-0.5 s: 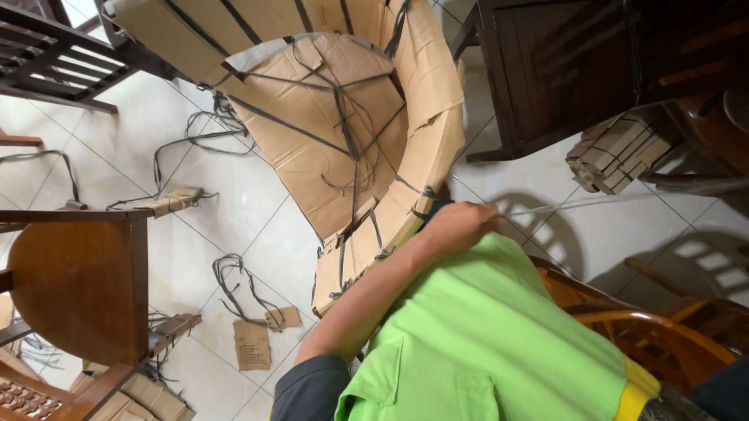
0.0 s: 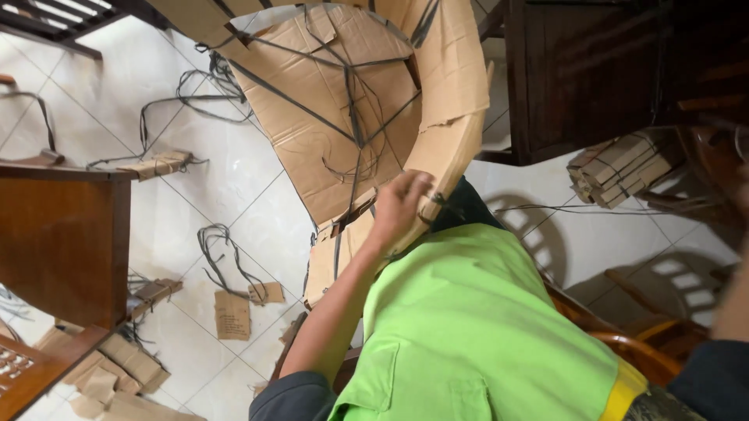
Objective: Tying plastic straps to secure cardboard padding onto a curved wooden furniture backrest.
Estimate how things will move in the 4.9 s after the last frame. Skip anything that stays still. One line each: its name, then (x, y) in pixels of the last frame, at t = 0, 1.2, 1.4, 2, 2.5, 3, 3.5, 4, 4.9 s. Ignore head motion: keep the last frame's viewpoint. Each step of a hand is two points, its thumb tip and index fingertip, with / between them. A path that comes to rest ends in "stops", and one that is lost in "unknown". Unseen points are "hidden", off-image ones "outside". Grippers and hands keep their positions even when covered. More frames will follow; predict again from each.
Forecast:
gray plastic strap: (562, 208) (395, 130) (402, 129) (494, 105) (519, 81) (516, 79) (464, 61) (447, 82) (456, 83)
left hand: (430, 179)/(434, 179) (393, 118)/(400, 120) (377, 99)/(387, 103) (406, 81)/(415, 83) (438, 73)/(441, 73) (472, 76)/(473, 84) (483, 77)/(483, 96) (465, 79)/(471, 103) (468, 89)/(471, 102)
right hand: (718, 122)/(717, 108) (491, 148)/(492, 156) (494, 144)/(495, 149) (580, 99)/(574, 115) (576, 49)/(571, 74) (558, 22)/(563, 42) (431, 15)/(425, 4) (478, 83)/(484, 83) (479, 81)/(464, 76)

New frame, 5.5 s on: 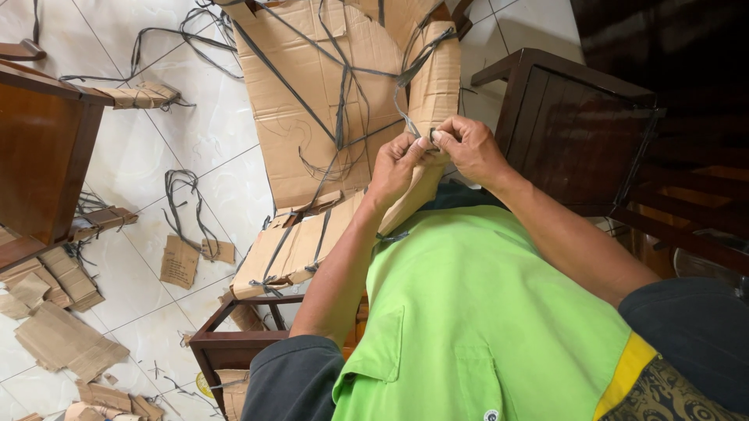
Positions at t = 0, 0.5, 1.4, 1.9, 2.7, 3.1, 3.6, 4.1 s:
gray plastic strap: (417, 132) (407, 134) (432, 142) (432, 135) (444, 129) stops
left hand: (427, 138)/(430, 150) (413, 135)/(422, 142) (433, 144)/(430, 144) (436, 148)/(435, 150) (423, 160)/(432, 137) (434, 152)/(423, 135) (435, 148)/(417, 133) (435, 153)/(416, 133)
right hand: (435, 135)/(432, 138) (449, 132)/(447, 139) (447, 145)/(452, 148) (437, 141)/(439, 131) (441, 152)/(441, 148) (446, 152)/(439, 147) (433, 142)/(439, 148) (448, 131)/(444, 157)

